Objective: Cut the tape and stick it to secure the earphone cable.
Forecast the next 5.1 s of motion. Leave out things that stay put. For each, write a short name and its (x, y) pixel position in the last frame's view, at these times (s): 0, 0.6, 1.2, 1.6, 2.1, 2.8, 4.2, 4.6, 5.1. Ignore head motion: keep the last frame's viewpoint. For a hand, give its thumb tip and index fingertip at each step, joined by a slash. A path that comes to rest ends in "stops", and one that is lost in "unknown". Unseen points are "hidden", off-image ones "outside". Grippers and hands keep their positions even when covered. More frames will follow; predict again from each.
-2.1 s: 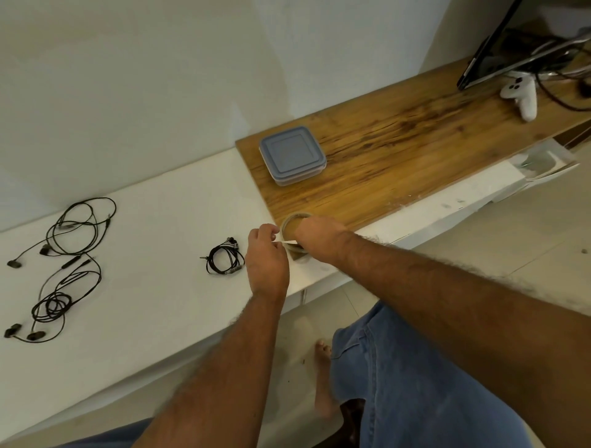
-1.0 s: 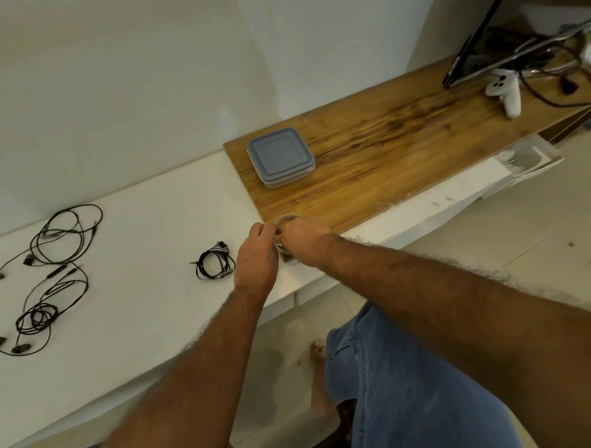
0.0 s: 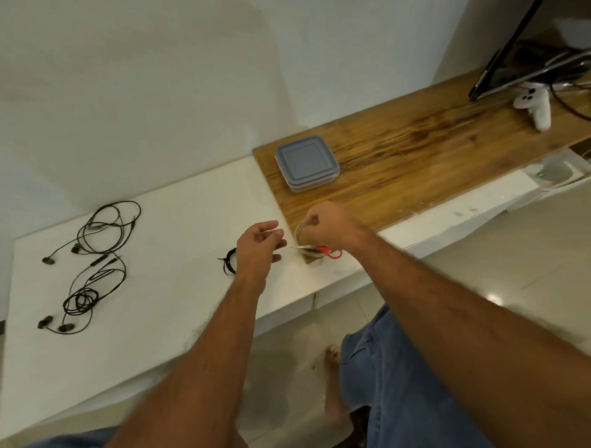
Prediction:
black earphones with silver remote: (230, 261) (230, 261) (230, 261) (230, 261) (240, 259) (242, 267) hidden hidden hidden
small strip of tape: (275, 233) (254, 250) hidden hidden hidden hidden hidden hidden hidden
left hand: (278, 231)/(277, 223) (248, 250)/(249, 243) (212, 262)/(213, 275) (230, 251)/(222, 245) (222, 252)/(226, 253) (235, 241)/(237, 252) outside/(2, 265) outside outside
right hand: (303, 230)/(306, 231) (256, 249)/(260, 253) (267, 241)/(269, 244) (264, 243)/(267, 246) (253, 240)/(254, 244) (235, 223)/(238, 227) (28, 255)/(46, 248) (6, 131)/(59, 145) (51, 127)/(74, 165)

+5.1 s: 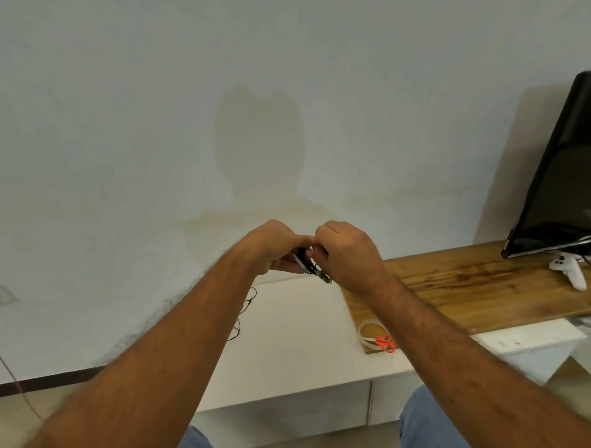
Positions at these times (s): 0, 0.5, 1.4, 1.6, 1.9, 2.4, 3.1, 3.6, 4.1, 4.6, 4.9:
black earphones with silver remote: (311, 264) (309, 267) (306, 290) (304, 296) (306, 293) (307, 289) (311, 284) (311, 287) (313, 289) (309, 289) (308, 294)
left hand: (315, 242)/(309, 252) (311, 246)/(306, 252) (301, 270)/(306, 274) (300, 273)/(305, 277) (307, 268)/(312, 269) (313, 270)/(313, 270) (314, 264)/(318, 262) (313, 267)/(318, 263) (313, 270)/(318, 262) (310, 273)/(314, 265) (304, 277)/(312, 270)
right hand: (321, 242)/(327, 249) (321, 248)/(326, 254) (309, 270)/(313, 271) (310, 271)/(309, 274) (315, 267)/(314, 271) (319, 273)/(314, 274) (317, 267)/(320, 266) (316, 271)/(312, 276) (318, 277)/(316, 278) (311, 275)/(312, 280) (309, 278)/(310, 284)

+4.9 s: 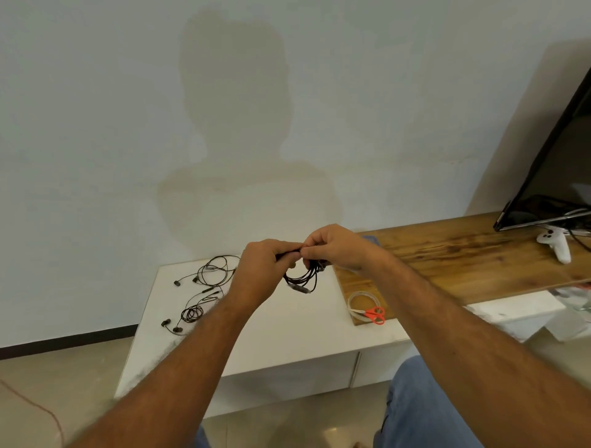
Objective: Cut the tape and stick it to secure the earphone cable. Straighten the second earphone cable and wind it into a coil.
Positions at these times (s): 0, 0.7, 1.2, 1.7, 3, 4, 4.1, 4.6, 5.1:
black earphones with silver remote: (303, 272) (311, 291) (315, 304) stops
black earphones with black remote: (192, 312) (192, 312) (192, 312) (192, 312) (192, 312) (211, 321) (215, 325) (245, 306) (260, 224)
small strip of tape: hidden hidden (318, 289) hidden (259, 303) (245, 311) (249, 309) (266, 280) hidden
left hand: (297, 252)/(306, 244) (304, 283)/(306, 272) (305, 293)/(307, 291) (305, 297)/(307, 295) (223, 315)/(219, 307) (213, 334)/(214, 336) (218, 341)/(218, 343) (237, 306)/(235, 304) (253, 206)/(251, 205)
right hand: (302, 252)/(303, 259) (307, 279)/(310, 284) (315, 296)/(313, 291) (317, 294)/(313, 296) (249, 306)/(249, 305) (239, 314)/(238, 311) (242, 313)/(242, 309) (264, 285)/(257, 281) (254, 220)/(259, 200)

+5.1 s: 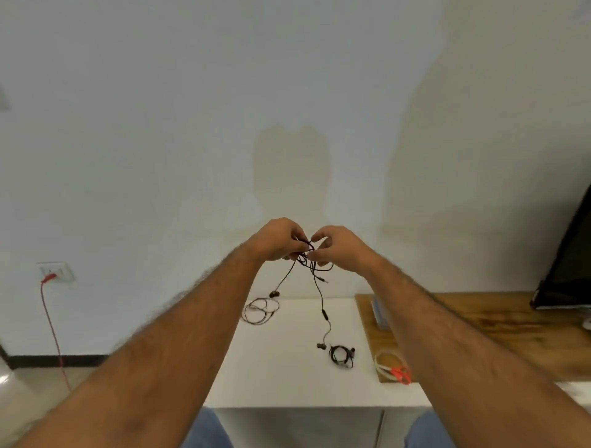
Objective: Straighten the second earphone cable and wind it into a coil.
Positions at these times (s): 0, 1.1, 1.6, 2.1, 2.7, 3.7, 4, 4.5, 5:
black earphones with black remote: (310, 261) (304, 204) (294, 164) (315, 156) (326, 194) (355, 189) (356, 173) (386, 179) (422, 187)
left hand: (308, 247)/(306, 247) (306, 125)/(309, 145) (257, 201)/(251, 192) (245, 197)/(241, 213) (329, 149)/(327, 169) (272, 116)/(286, 125) (307, 101)/(319, 113) (311, 129)/(313, 148) (261, 133)/(263, 145)
right hand: (307, 258)/(312, 243) (318, 165)/(319, 170) (342, 136)/(351, 137) (403, 113)/(402, 117) (336, 177)/(334, 157) (369, 193)/(383, 192) (345, 142)/(328, 190) (358, 111)/(365, 120) (408, 138)/(419, 141)

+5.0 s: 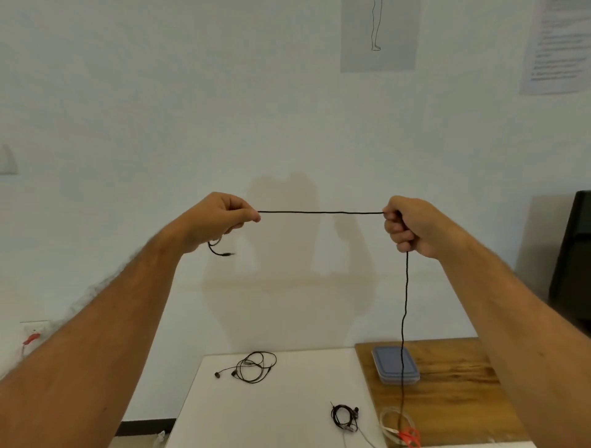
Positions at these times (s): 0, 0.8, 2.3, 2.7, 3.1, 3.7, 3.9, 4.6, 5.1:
black earphones with black remote: (404, 259) (348, 269) (372, 253) (329, 259) (327, 236) (314, 243) (323, 239) (330, 188) (314, 171)
left hand: (257, 212)/(259, 222) (320, 188)/(317, 200) (285, 142)/(284, 162) (293, 178)/(298, 185) (278, 180)/(290, 196) (300, 172)/(318, 176) (305, 153)/(324, 157) (327, 162)/(339, 162) (309, 158)/(320, 173)
right hand: (388, 213)/(398, 217) (317, 206)/(314, 204) (348, 209)/(336, 204) (313, 198)/(310, 200) (302, 174)/(300, 179) (300, 207)/(285, 211) (301, 193)/(296, 213) (332, 191)/(327, 204) (316, 169)/(316, 180)

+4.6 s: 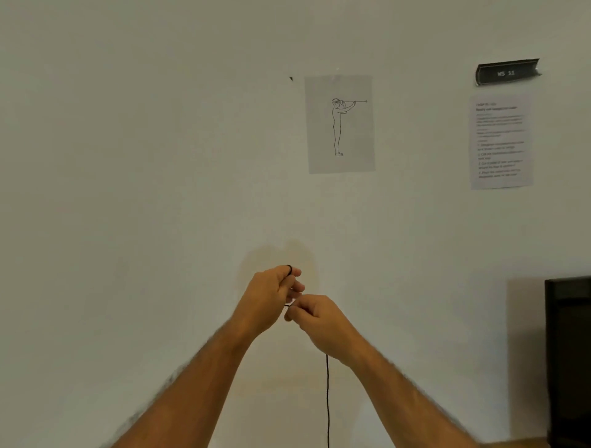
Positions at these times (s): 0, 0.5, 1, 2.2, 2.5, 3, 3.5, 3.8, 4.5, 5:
black earphones with black remote: (291, 303) (274, 286) (270, 288) (276, 330) (260, 330) (257, 384) outside outside outside outside
left hand: (288, 274)/(301, 273) (270, 271)/(281, 286) (272, 276)/(276, 294) (264, 301)/(277, 317) (259, 296)/(277, 297) (258, 357)/(271, 373) outside outside outside outside
right hand: (292, 308)/(286, 323) (274, 287)/(275, 298) (277, 277)/(276, 282) (270, 310)/(266, 320) (259, 355)/(249, 368) (264, 385)/(264, 397) outside outside outside outside

